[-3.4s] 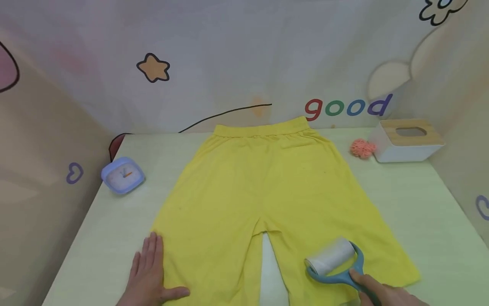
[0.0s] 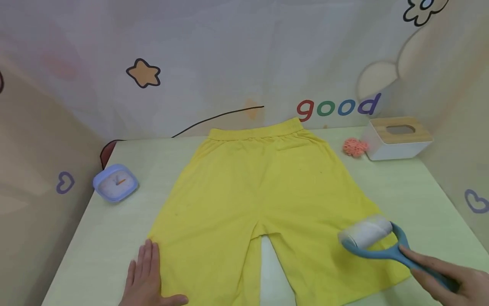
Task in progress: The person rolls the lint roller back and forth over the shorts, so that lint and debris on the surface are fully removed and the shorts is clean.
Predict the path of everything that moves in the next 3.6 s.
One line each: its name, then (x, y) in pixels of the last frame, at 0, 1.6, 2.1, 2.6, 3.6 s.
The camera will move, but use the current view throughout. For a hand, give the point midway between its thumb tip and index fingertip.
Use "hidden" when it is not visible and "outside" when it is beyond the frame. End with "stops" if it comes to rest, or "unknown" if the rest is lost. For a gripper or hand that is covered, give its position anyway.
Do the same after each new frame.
blue-handled lint roller: (377, 242) hidden hidden hidden (401, 184)

